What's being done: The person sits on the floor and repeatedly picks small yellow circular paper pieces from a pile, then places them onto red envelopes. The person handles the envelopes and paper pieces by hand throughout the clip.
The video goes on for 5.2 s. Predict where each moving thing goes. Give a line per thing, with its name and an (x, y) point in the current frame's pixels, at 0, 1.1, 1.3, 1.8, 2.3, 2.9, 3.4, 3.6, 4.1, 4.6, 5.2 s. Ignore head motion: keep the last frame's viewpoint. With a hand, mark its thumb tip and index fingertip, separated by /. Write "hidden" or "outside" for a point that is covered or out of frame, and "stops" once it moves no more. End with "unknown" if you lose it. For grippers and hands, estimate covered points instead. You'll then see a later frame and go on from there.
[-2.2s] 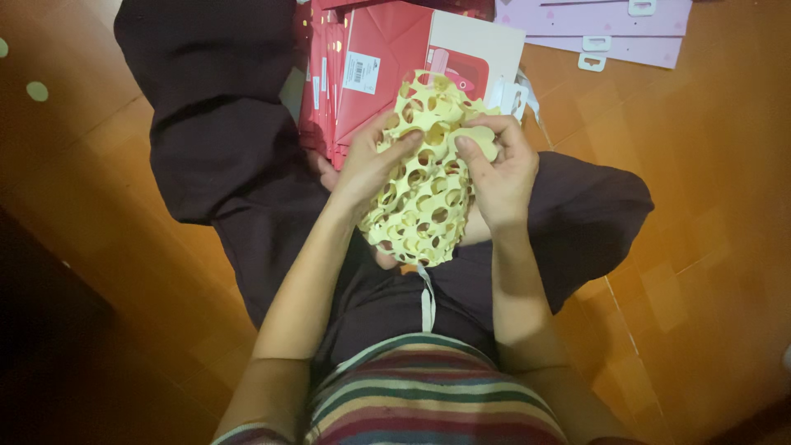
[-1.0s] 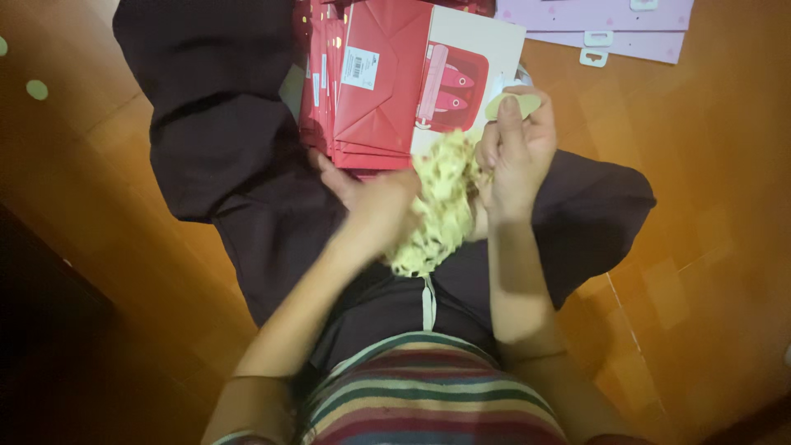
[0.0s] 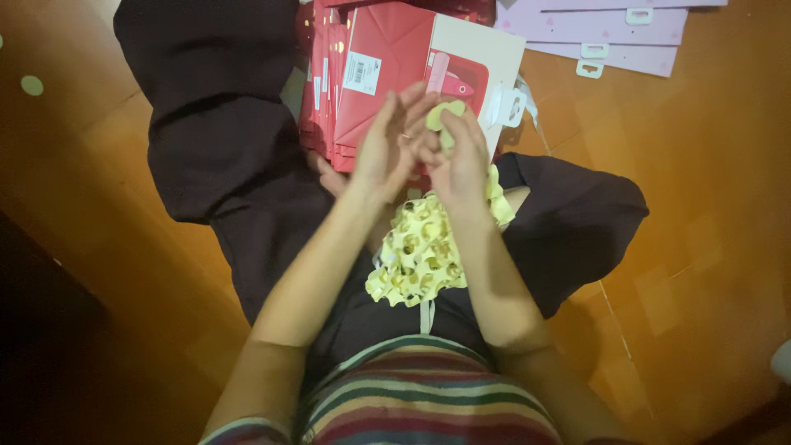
bunch of yellow round stickers: (445, 120) (418, 128) (415, 128) (416, 124) (408, 124) (395, 127) (402, 138) stops
left hand: (391, 95)/(424, 91) (394, 96)/(428, 70) (399, 101)/(428, 80) (422, 119)/(428, 109) (415, 115)/(418, 110) (406, 116)/(408, 115) (404, 115)/(407, 124) (401, 116)/(404, 124) stops
right hand: (449, 117)/(445, 109) (435, 155)/(432, 143) (440, 143)/(445, 130) (440, 121)/(438, 99) (437, 122)/(431, 99) (421, 126)/(416, 107) (418, 124)/(421, 119) (423, 124)/(424, 120) (461, 86)/(439, 91) (453, 92)/(433, 91) (432, 109)/(434, 77)

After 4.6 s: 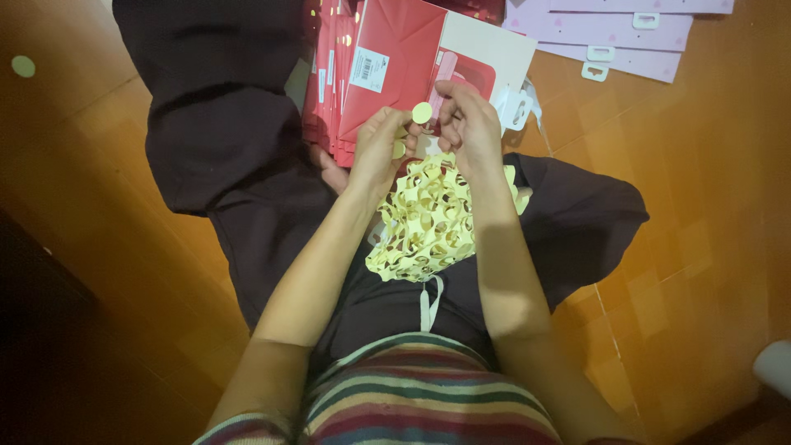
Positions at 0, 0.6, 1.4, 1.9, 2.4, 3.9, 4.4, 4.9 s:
bunch of yellow round stickers: (403, 138) (402, 136) (381, 122) (371, 119) (399, 143) (431, 151) (428, 170) (410, 163)
cream and red gift bag: (436, 79) (436, 79) (436, 79) (436, 79) (436, 79) (435, 84) (468, 76) (477, 59)
left hand: (407, 113)/(409, 123) (403, 110)/(407, 117) (379, 98)/(383, 105) (368, 97)/(373, 105) (400, 118)/(405, 126) (436, 165)/(443, 157) (450, 172)/(466, 172) (416, 127)/(440, 128)
right hand: (460, 90)/(440, 88) (438, 106)/(442, 73) (410, 171)/(422, 123) (419, 165)/(424, 117) (433, 134)/(438, 104) (515, 116)/(533, 100) (598, 93)/(613, 85) unknown

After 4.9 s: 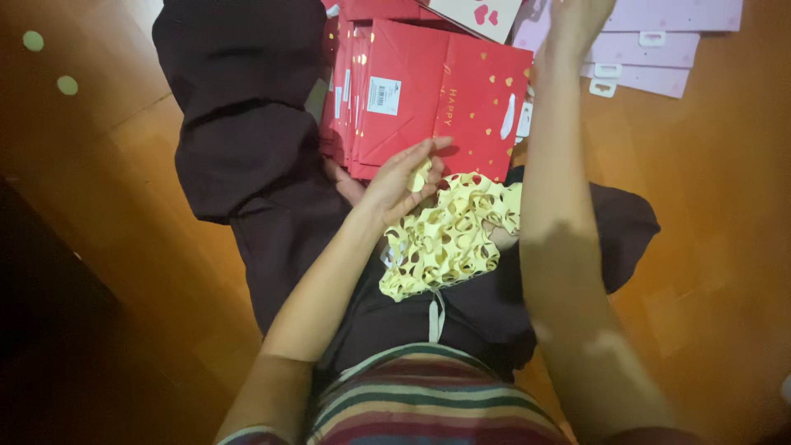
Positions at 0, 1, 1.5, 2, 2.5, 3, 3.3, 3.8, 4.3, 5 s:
bunch of yellow round stickers: (419, 176) (420, 145) (429, 143) (429, 144) (428, 145) (429, 146) (426, 151) (425, 151) (422, 157) (424, 144)
cream and red gift bag: (488, 84) (525, 46) stops
left hand: (426, 141)/(449, 142) (428, 136)/(438, 121) (430, 134)/(436, 136) (430, 136)/(440, 131) (427, 135)/(439, 132) (429, 134)/(437, 129) (432, 137)/(437, 133) (426, 135)/(434, 134) (424, 135)/(429, 142) (423, 133)/(429, 139)

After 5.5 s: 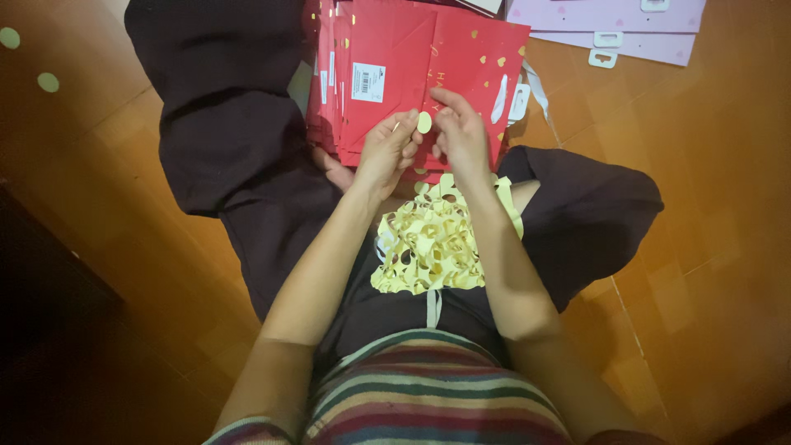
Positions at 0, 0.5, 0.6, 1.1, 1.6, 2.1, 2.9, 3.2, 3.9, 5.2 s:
red gift bag with gold hearts: (431, 87) (431, 87) (431, 87) (426, 89) (436, 82) (447, 0) stops
left hand: (411, 115)/(418, 121) (407, 111)/(413, 121) (406, 111)/(411, 122) (406, 114)/(411, 121) (411, 119)/(417, 131) (410, 113)/(416, 122) (405, 118)/(416, 89) (419, 130)/(422, 90) (415, 120)/(422, 114) (414, 118)/(419, 126)
right hand: (440, 115)/(435, 91) (434, 143)/(424, 104) (441, 140)/(434, 121) (499, 117)/(531, 87) (505, 111)/(527, 85) outside (459, 120)/(454, 108) (426, 119)/(426, 108) (442, 120)/(438, 106) (444, 120)/(444, 113)

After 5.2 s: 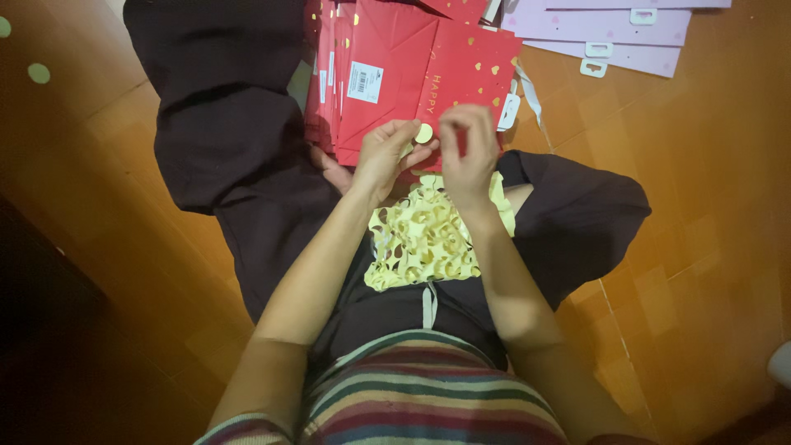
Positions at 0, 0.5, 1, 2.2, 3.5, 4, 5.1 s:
bunch of yellow round stickers: (415, 138) (414, 142) (414, 142) (411, 140) (428, 162) (421, 164) (414, 127)
red gift bag with gold hearts: (428, 87) (428, 87) (428, 87) (428, 87) (443, 75) (432, 17) (428, 17)
left hand: (414, 123)/(419, 131) (413, 124)/(414, 134) (413, 126)/(414, 135) (410, 122)/(413, 132) (430, 144)/(430, 154) (447, 160)/(450, 152) (413, 118)/(421, 117)
right hand: (445, 127)/(446, 119) (443, 127)/(432, 98) (439, 124)/(430, 100) (429, 145)/(423, 96) (531, 109)/(553, 89) outside (439, 123)/(434, 109)

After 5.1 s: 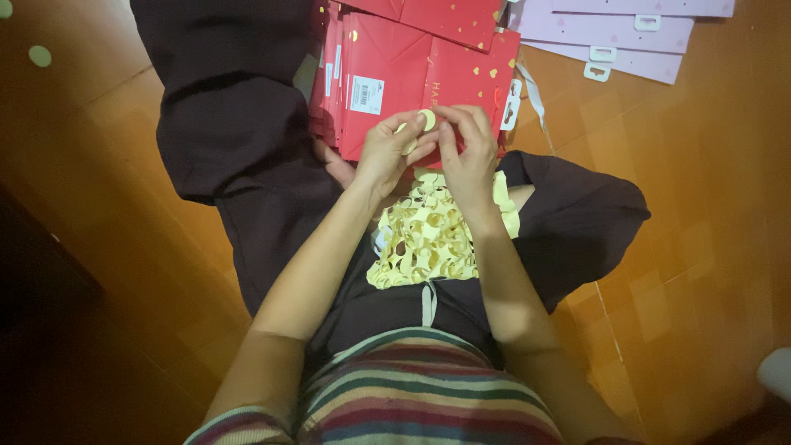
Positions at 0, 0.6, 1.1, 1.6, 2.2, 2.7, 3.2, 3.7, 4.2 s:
bunch of yellow round stickers: (418, 126) (417, 129) (416, 138) (433, 156) (433, 155) (424, 153) (418, 152) (420, 153) (430, 152)
left hand: (417, 117)/(425, 116) (418, 123)/(429, 118) (417, 117)/(422, 126) (436, 144)/(434, 153) (436, 145)/(434, 154) (436, 144)/(433, 154) (434, 150)/(429, 158) (431, 147)/(427, 154) (431, 139)/(426, 152)
right hand: (444, 122)/(440, 109) (434, 136)/(428, 112) (430, 136)/(434, 127) (448, 110)/(437, 97) (445, 121)/(430, 102) (448, 127)/(435, 94) (446, 142)/(424, 105) (442, 135)/(418, 108) (451, 122)/(448, 95)

